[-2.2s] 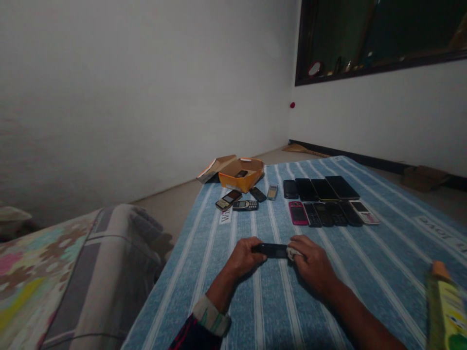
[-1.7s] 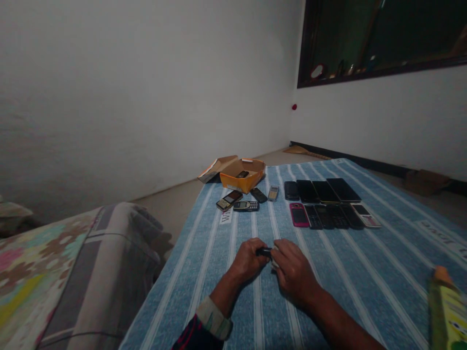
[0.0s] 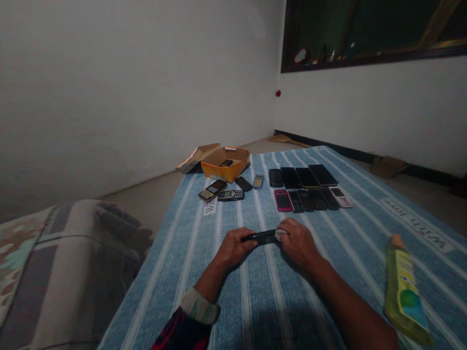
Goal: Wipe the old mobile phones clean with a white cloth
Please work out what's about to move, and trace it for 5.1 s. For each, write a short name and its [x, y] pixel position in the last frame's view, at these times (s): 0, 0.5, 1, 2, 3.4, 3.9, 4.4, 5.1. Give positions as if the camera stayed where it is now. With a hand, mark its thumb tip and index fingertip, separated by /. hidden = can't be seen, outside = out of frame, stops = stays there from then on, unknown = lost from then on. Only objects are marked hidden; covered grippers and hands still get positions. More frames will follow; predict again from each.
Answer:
black keypad phone: [263, 237] [252, 238] [262, 237] [263, 231] [260, 231] [264, 233] [263, 229] [259, 222]
small white cloth: [279, 234] [256, 248] [278, 234] [282, 227] [268, 231] [289, 220] stops
left hand: [257, 244]/[258, 243] [256, 243]/[258, 247] [258, 244]/[259, 243] [259, 240]/[260, 238] [258, 237]/[259, 234] [261, 247]/[258, 234] [258, 241]/[257, 231] [257, 233]/[252, 224]
right hand: [285, 233]/[277, 238] [261, 244]/[252, 244] [283, 231]/[275, 234] [284, 226]/[275, 221] [276, 237]/[263, 231] [294, 223]/[284, 213] [296, 222]/[286, 214] [292, 223]/[284, 217]

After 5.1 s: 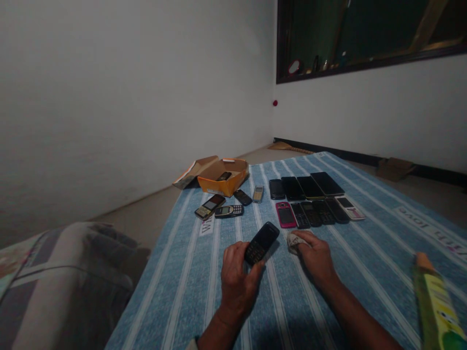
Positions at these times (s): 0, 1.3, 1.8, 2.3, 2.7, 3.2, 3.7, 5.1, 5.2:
black keypad phone: [261, 244] [261, 241] [261, 243] [265, 250] [268, 254] [266, 258] stops
small white cloth: [294, 242] [291, 243] [294, 243] [294, 243] [294, 245] [277, 259] [275, 258] [262, 258] [263, 258]
left hand: [259, 258]/[253, 247] [260, 258]/[256, 243] [258, 259]/[253, 246] [260, 263]/[258, 251] [261, 269]/[261, 259] [267, 274]/[260, 266] stops
right hand: [298, 243]/[289, 236] [296, 246]/[285, 238] [297, 245]/[286, 238] [298, 246]/[287, 238] [298, 248]/[286, 240] [286, 264]/[270, 254] [286, 266]/[270, 255] [277, 272]/[259, 261] [277, 272]/[258, 259]

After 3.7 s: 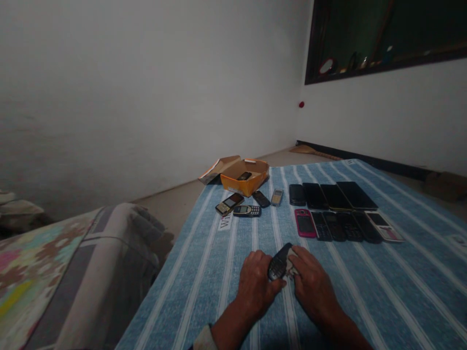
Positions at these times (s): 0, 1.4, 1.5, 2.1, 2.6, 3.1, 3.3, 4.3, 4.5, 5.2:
small white cloth: [290, 263] [277, 260] [278, 260] [283, 260] [283, 260] [281, 259] [279, 260] [287, 252] [288, 252] [278, 262]
right hand: [301, 274]/[285, 259] [292, 278]/[273, 262] [291, 278]/[273, 261] [292, 273]/[276, 266] [294, 273]/[277, 264] [291, 273]/[274, 264] [290, 275]/[273, 268] [296, 267]/[281, 261] [298, 268]/[280, 260] [288, 273]/[275, 267]

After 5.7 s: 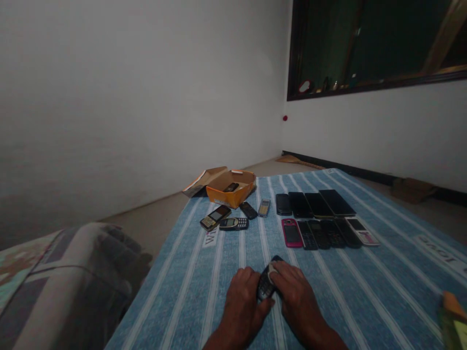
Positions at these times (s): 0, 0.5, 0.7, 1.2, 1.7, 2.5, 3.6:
right hand: [283, 281]/[268, 279] [271, 284]/[262, 283] [271, 280]/[263, 283] [272, 276]/[266, 278] [265, 281]/[261, 286] [265, 281]/[260, 284] [258, 286]/[262, 286]

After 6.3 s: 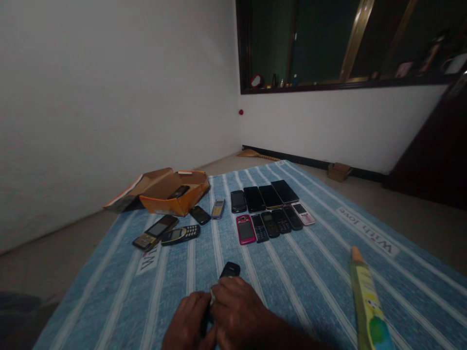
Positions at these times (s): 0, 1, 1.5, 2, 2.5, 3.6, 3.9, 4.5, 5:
black keypad phone: [221, 285] [222, 286] [219, 295] [219, 296] [219, 294] [220, 291] [220, 291] [219, 288] [221, 297]
small white cloth: [213, 293] [215, 294] [224, 278] [224, 277] [218, 288] [217, 288] [216, 290] [215, 289] [225, 276]
right hand: [216, 330]/[210, 316] [213, 313]/[209, 310] [221, 297]/[219, 299] [221, 297]/[221, 299] [218, 306]/[214, 305] [217, 308]/[212, 302] [217, 308]/[210, 305] [214, 304]/[209, 303] [230, 288]/[220, 291]

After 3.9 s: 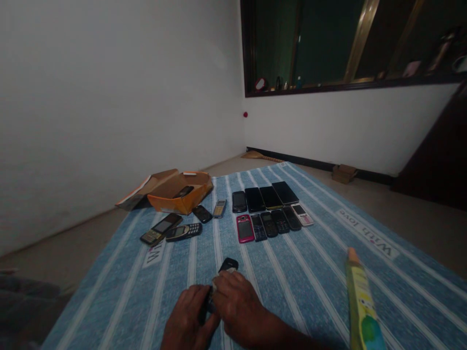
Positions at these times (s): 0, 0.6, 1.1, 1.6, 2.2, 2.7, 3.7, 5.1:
black keypad phone: [217, 285] [217, 282] [219, 291] [225, 289] [222, 290] [222, 290] [221, 286] [213, 274]
small white cloth: [215, 284] [213, 283] [224, 272] [246, 268] [229, 276] [222, 285] [239, 272] [240, 271]
left hand: [218, 303]/[214, 291] [219, 302]/[214, 291] [221, 310]/[216, 299] [224, 314]/[217, 301] [224, 313]/[217, 301] [227, 312]/[218, 301] [220, 304]/[216, 308] [195, 285]/[196, 299]
right hand: [215, 301]/[209, 298] [212, 297]/[208, 296] [228, 283]/[218, 285] [254, 267]/[239, 264] [237, 285]/[222, 287] [234, 303]/[215, 301] [250, 276]/[231, 271] [248, 274]/[233, 273]

